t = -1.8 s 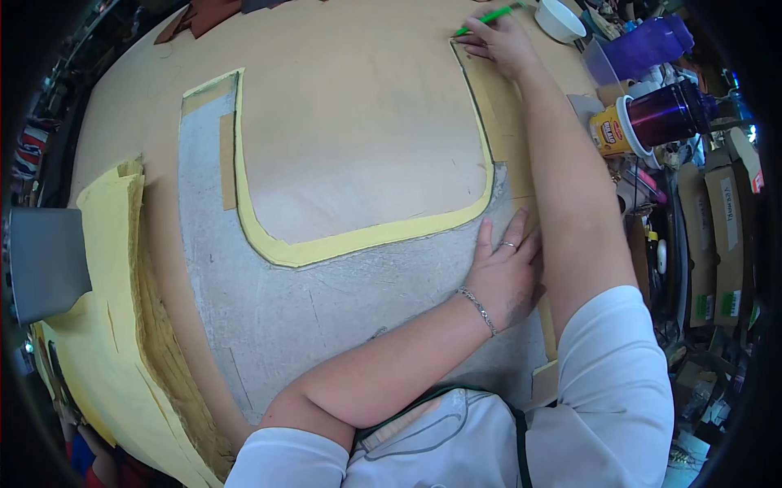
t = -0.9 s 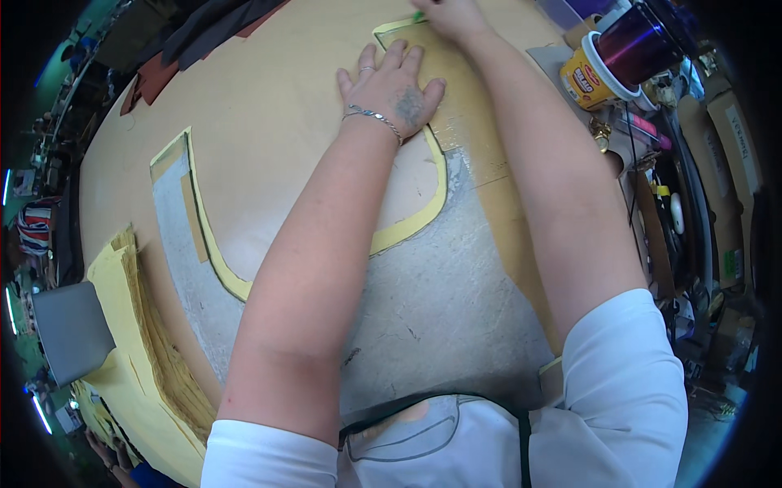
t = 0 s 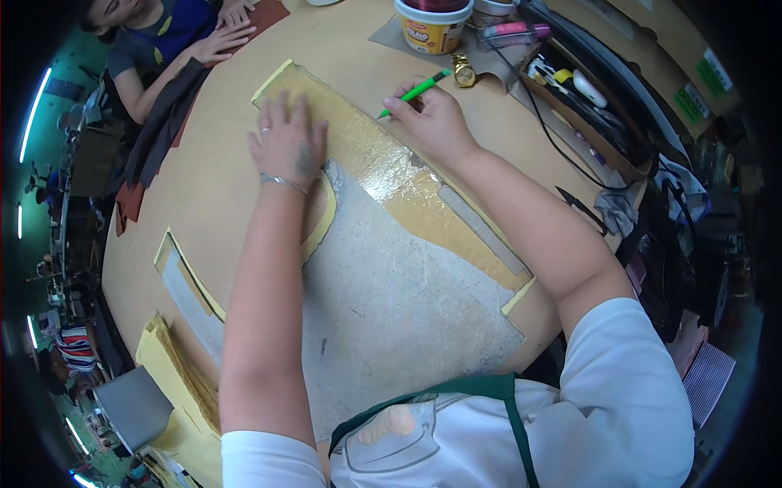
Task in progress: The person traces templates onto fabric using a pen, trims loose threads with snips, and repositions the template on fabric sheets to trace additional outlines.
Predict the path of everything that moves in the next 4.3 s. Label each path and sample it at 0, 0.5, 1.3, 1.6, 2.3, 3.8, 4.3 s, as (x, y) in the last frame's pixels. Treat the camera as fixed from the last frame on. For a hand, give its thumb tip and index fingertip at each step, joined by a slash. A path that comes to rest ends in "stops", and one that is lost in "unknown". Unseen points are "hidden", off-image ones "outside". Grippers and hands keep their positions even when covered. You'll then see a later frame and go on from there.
green pen: (414, 93) (392, 88) (506, 203) (594, 289) (477, 163) (567, 231) (491, 198)
gray U-shaped template: (360, 287) (360, 287) (360, 287) (360, 287) (360, 287) (360, 287) (356, 317)
left hand: (334, 127)/(301, 100) (414, 196)/(366, 138) (404, 186)/(366, 142) (398, 194)/(366, 150) (480, 280)/(482, 244) (486, 355)/(483, 318) (265, 396)/(244, 390)
right hand: (386, 102)/(395, 102) (375, 104)/(385, 99) (485, 216)/(494, 210) (566, 301)/(575, 294) (456, 176)/(463, 172) (543, 249)/(547, 242) (494, 223)/(498, 213)

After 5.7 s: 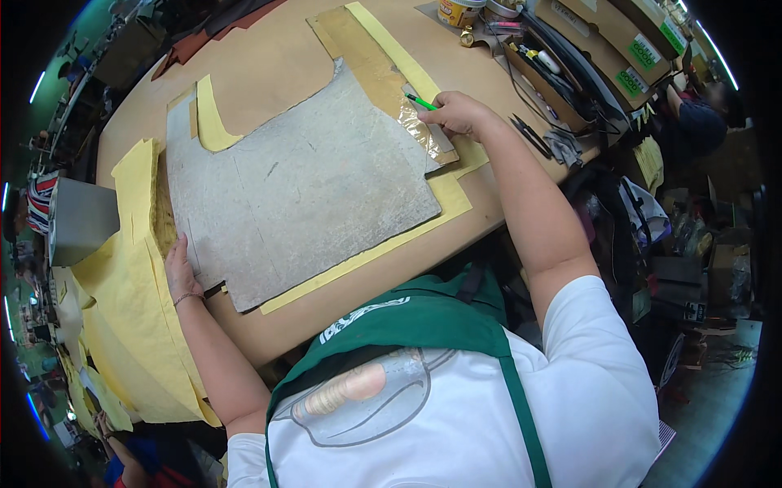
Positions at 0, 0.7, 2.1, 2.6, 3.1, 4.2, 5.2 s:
green pen: (423, 102) (450, 88) (503, 113) (510, 106) hidden (506, 100) (507, 105)
gray U-shaped template: (305, 183) (300, 183) (355, 174) (357, 167) (371, 136) (361, 164) (343, 172)
yellow fabric sheet: (450, 201) (450, 201) (211, 199) (78, 396) (208, 474) (266, 482) outside
left hand: (182, 232)/(187, 233) (179, 238)/(183, 234) (231, 242)/(224, 249) (42, 331)/(34, 298) outside outside (156, 302)/(154, 305)
right hand: (417, 118)/(429, 118) (438, 103)/(453, 97) (491, 115)/(505, 117) (495, 108)/(514, 115) (500, 90)/(515, 85) (499, 105)/(515, 114) (500, 110)/(512, 114)

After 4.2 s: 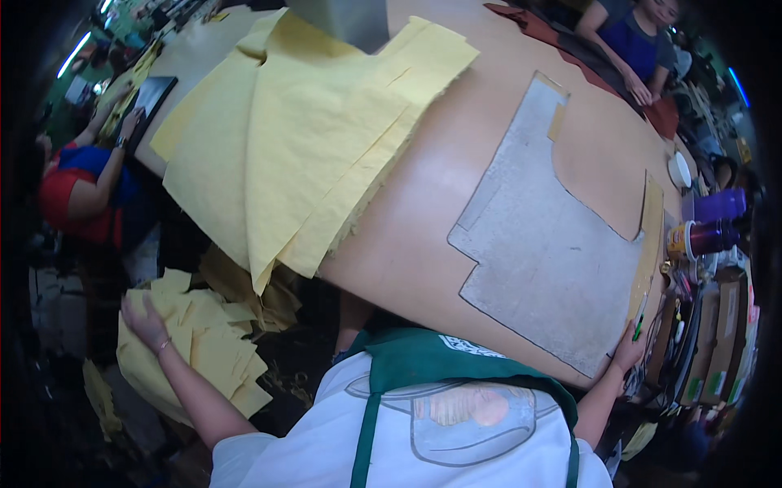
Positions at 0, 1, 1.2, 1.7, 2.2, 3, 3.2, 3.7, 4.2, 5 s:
green pen: (639, 322) (639, 326) (636, 331) (636, 327) (636, 326) (631, 334) (621, 332) (634, 303) (621, 332) (633, 186)
gray U-shaped template: (556, 262) (552, 258) (558, 263) (562, 272) (581, 297) (552, 160) stops
yellow fabric sheet: (299, 146) (293, 125) (298, 120) (296, 109) (549, 188) (526, 277) (526, 279) (533, 259) (538, 262) (529, 256)
left hand: (143, 293)/(129, 289) (335, 144)/(328, 143) (337, 145)/(328, 146) (315, 92)/(312, 102) (552, 261)/(561, 250) (468, 163)/(446, 133) (501, 147)/(480, 125) (495, 126)/(472, 93) (466, 215)/(462, 174) (525, 284)/(536, 246)
right hand: (634, 320)/(633, 334) (632, 324)/(632, 333) (630, 326)/(631, 334) (625, 321)/(625, 330) (625, 318)/(625, 328) (626, 329)/(622, 336) (612, 332)/(616, 335) (616, 306)/(623, 302) (602, 342)/(613, 337) (639, 203)/(636, 192)

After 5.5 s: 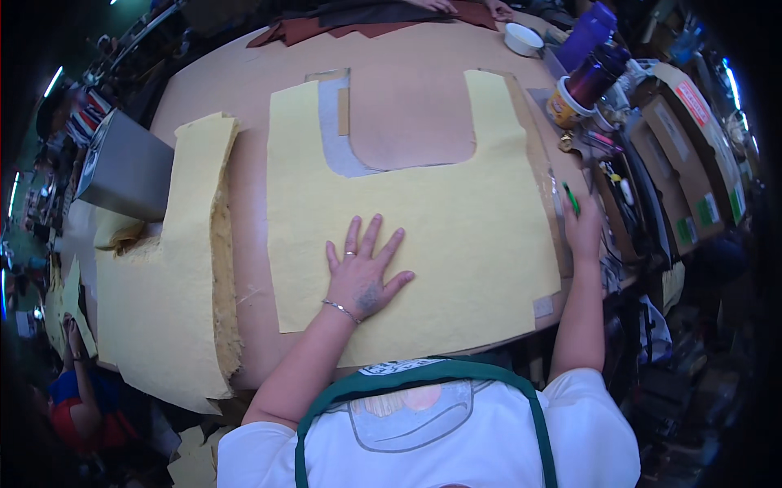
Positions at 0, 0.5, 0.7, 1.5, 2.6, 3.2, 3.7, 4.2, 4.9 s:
green pen: (572, 199) (559, 240) (550, 245) (558, 251) (513, 238) stops
yellow fabric sheet: (415, 250) (417, 251) (418, 254) (412, 258) (401, 258) stops
black thread snips: (593, 260) (593, 260) (593, 260) (593, 260) (584, 241) (400, 258) (276, 286) (303, 272) (302, 274)
left hand: (409, 274)/(399, 233) (302, 244)/(277, 224) (306, 246)/(284, 224) (267, 321)/(256, 300) (262, 293)/(262, 286) (265, 293)/(260, 290) (260, 290)/(258, 288) (242, 352)/(246, 343) (221, 301)/(213, 291)
right hand: (569, 204)/(572, 198) (546, 242)/(557, 238) (534, 252)/(547, 249) (546, 256)/(559, 247) (583, 249)/(593, 241) (424, 266)/(421, 243) (295, 279)/(301, 273) (313, 273)/(319, 254) (312, 275)/(318, 257)

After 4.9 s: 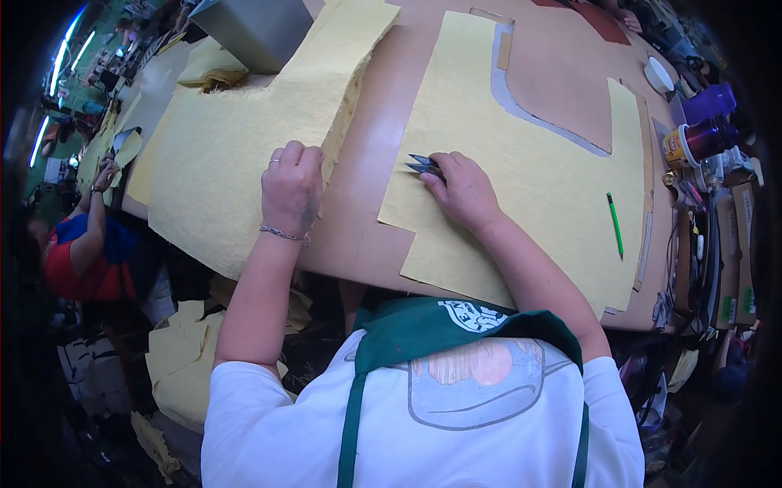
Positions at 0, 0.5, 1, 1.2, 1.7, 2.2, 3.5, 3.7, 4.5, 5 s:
black thread snips: (425, 166) (348, 154) (321, 148) (330, 148) (328, 156) (325, 163) (321, 178) (314, 184) (372, 167) (318, 188)
clump of yellow threads: hidden hidden hidden hidden hidden hidden hidden hidden (319, 194) (284, 191)
left hand: (317, 163)/(315, 149) (295, 143)/(300, 148) (295, 144)/(300, 147) (290, 147)/(294, 153) (319, 173)/(311, 159) (292, 164)/(294, 172) (283, 166)/(286, 173) (283, 166)/(286, 175) (306, 194)/(301, 177) (280, 191)/(284, 194)
right hand: (427, 175)/(437, 162) (357, 168)/(366, 153) (331, 155)/(345, 147) (338, 159)/(350, 151) unknown

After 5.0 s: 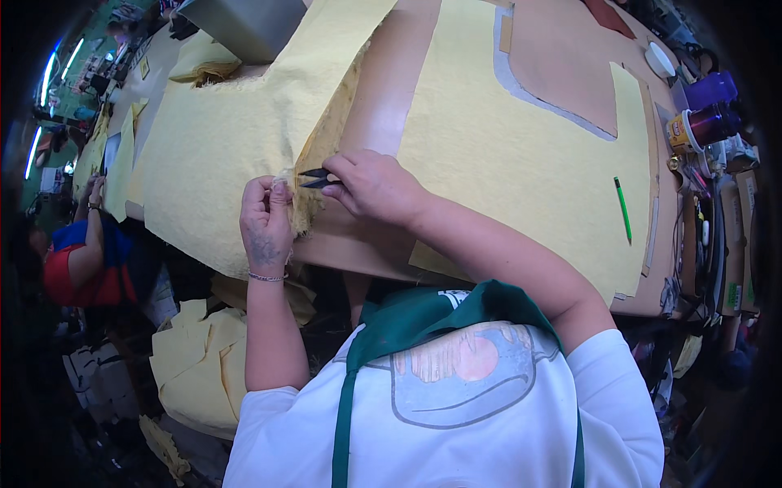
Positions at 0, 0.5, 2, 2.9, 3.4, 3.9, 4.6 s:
green pen: (623, 210) (623, 210) (623, 210) (623, 210) (623, 210) (623, 210) (639, 211)
black thread snips: (319, 178) (313, 165) (330, 164) (325, 198) (529, 168) (664, 269) (664, 279)
clump of yellow threads: (282, 183) (277, 173) (271, 182) (240, 201) hidden hidden hidden
left hand: (279, 183)/(283, 185) (275, 179)/(284, 172) (265, 184)/(270, 177) (238, 219)/(245, 215) (331, 311)/(322, 313) (315, 296)/(308, 297) (313, 308)/(308, 303)
right hand: (331, 191)/(334, 170) (321, 183)/(326, 163) (330, 177)/(341, 157) (335, 212)/(337, 193) (536, 185)/(547, 174) (661, 267)/(672, 272) (635, 229)/(639, 227)

